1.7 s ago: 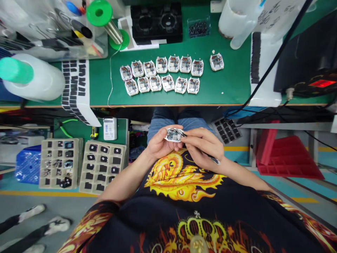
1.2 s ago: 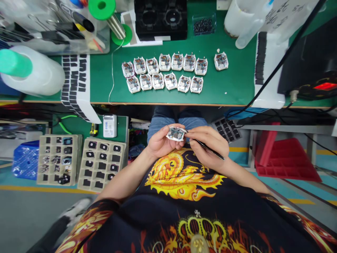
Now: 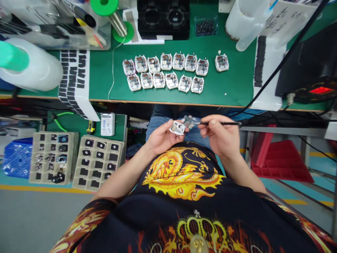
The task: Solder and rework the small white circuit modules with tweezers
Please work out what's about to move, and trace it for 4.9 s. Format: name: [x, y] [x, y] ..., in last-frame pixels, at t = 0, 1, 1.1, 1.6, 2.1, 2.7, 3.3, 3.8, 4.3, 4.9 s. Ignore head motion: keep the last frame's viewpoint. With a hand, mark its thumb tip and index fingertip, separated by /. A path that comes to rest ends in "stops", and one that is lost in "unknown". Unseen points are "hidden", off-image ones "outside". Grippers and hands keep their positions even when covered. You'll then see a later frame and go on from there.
metal tweezers: [218, 124] [245, 92] [237, 89] [236, 88] [234, 88] [235, 86] [235, 87] [218, 120] [205, 134] [205, 124]
white module casing: [177, 128] [178, 128] [175, 127] [116, 85] stops
small circuit board: [189, 122] [221, 81] stops
white module casing: [197, 85] [197, 85] [197, 85] [197, 85] [197, 85] [197, 85] [191, 103] [177, 120] [178, 122] [180, 123]
small circuit board: [197, 86] [197, 86] [197, 86] [197, 86] [197, 86] [197, 87] [192, 105] [177, 121] [179, 123] [180, 123]
left hand: [175, 119]/[183, 123] [177, 121]/[185, 123] [178, 123]/[183, 123] [121, 87]/[119, 76] [170, 96]/[167, 81] [195, 93]/[200, 82] [196, 119]/[193, 96] [186, 132]/[180, 112] [186, 132]/[180, 113] [188, 132]/[182, 115]
right hand: [209, 118]/[203, 119] [233, 85]/[230, 78] [228, 85]/[225, 77] [228, 81]/[225, 75] [227, 81]/[223, 75] [228, 81]/[224, 76] [228, 82]/[224, 76] [206, 114]/[201, 109] [191, 131]/[187, 125] [194, 121]/[190, 122]

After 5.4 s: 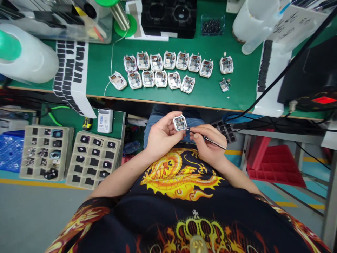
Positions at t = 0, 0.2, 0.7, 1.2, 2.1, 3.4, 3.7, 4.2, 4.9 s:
metal tweezers: [206, 138] [206, 139] [205, 129] [202, 144] [196, 145] [202, 140] [201, 141] [202, 141] [202, 143]
left hand: [187, 133]/[182, 115] [188, 133]/[182, 115] [189, 134]/[184, 116] [187, 134]/[185, 116] [180, 131]/[181, 116] [187, 134]/[183, 116] [187, 134]/[183, 117] [190, 134]/[185, 117] [187, 132]/[182, 116]
right hand: [194, 135]/[190, 131] [194, 135]/[189, 131] [195, 126]/[191, 127] [189, 137]/[185, 133] [186, 137]/[182, 134] [192, 135]/[187, 131] [192, 135]/[186, 131] [193, 135]/[189, 129] [192, 138]/[187, 135]

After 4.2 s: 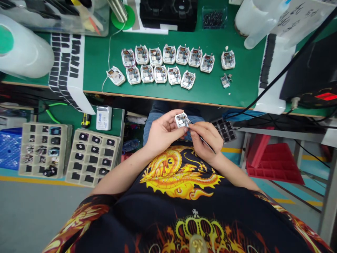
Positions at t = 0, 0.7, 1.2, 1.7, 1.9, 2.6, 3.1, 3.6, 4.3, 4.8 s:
left hand: [190, 130]/[185, 113] [187, 129]/[182, 112] [188, 128]/[183, 112] [184, 132]/[185, 114] [183, 132]/[184, 114] [188, 130]/[178, 116] [189, 128]/[184, 117] [189, 131]/[183, 116] [186, 131]/[183, 116] [186, 129]/[182, 117]
right hand: [193, 132]/[188, 126] [192, 135]/[186, 132] [193, 134]/[189, 128] [188, 135]/[182, 131] [186, 136]/[181, 132] [195, 133]/[191, 129] [194, 132]/[190, 130] [194, 132]/[189, 130] [193, 132]/[188, 130] [192, 131]/[188, 128]

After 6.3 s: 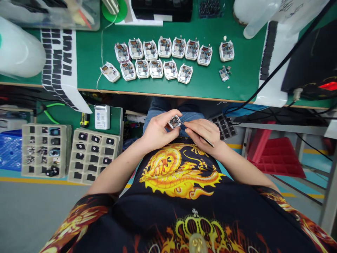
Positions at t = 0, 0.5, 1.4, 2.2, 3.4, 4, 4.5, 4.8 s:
metal tweezers: [199, 135] [189, 133] [195, 132] [190, 135] [201, 133] [193, 140] [197, 135] [192, 140]
left hand: [178, 128]/[182, 118] [177, 124]/[176, 112] [183, 130]/[178, 113] [180, 131]/[176, 116] [179, 127]/[176, 112] stops
right hand: [186, 131]/[183, 125] [180, 129]/[175, 123] [184, 128]/[179, 123] [181, 131]/[177, 126] [188, 131]/[182, 129] [185, 134]/[176, 130] [186, 132]/[178, 130] [183, 136]/[175, 132]

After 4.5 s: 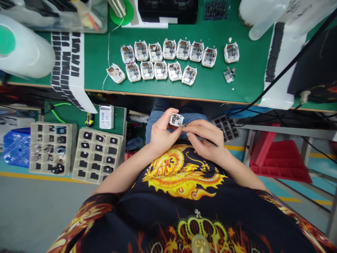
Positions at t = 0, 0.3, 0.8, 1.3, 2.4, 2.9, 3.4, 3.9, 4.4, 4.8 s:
metal tweezers: [200, 137] [195, 142] [195, 142] [194, 141] [227, 120] [250, 93] [259, 94] [243, 92] [231, 92] [232, 90]
white module casing: [176, 120] [175, 120] [176, 119] [178, 120] [175, 119] [125, 94] [94, 73] stops
small circuit board: [177, 120] [176, 120] [177, 119] [179, 120] [214, 90] [240, 75] stops
left hand: [181, 128]/[179, 112] [181, 127]/[177, 113] [180, 129]/[178, 113] [182, 128]/[181, 116] [185, 129]/[179, 113] [138, 104]/[128, 81] [108, 83]/[97, 61] [171, 87]/[172, 66] [191, 88]/[193, 74] [194, 86]/[193, 74]
right hand: [189, 133]/[182, 131] [186, 138]/[178, 133] [185, 138]/[178, 133] [184, 137]/[178, 129] [217, 116]/[216, 104] [242, 90]/[241, 81] [248, 88]/[242, 82] [232, 85]/[224, 81] [220, 86]/[213, 84] [221, 85]/[215, 83]

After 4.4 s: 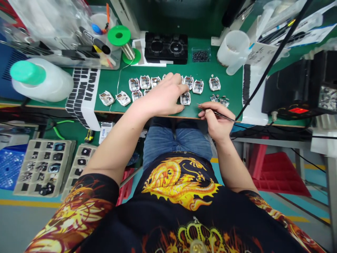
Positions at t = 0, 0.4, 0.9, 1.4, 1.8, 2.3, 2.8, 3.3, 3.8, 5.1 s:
metal tweezers: [216, 112] [217, 112] [217, 113] [200, 146] [199, 147] [198, 146] [196, 139] [197, 145] [197, 143] [190, 157]
white module casing: [185, 98] [186, 99] [178, 130] [174, 139] stops
left hand: [185, 108]/[186, 98] [187, 107]/[186, 98] [183, 140]/[182, 125] [183, 149]/[179, 132] [181, 148]/[178, 129] [179, 146]/[179, 130] stops
right hand: [207, 108]/[202, 107] [208, 107]/[203, 106] [207, 108]/[202, 107] [188, 143]/[184, 141] [187, 144]/[183, 142] [186, 143]/[182, 141] [186, 135]/[183, 139] [184, 142]/[180, 139] [185, 140]/[182, 139] [179, 153]/[173, 149]

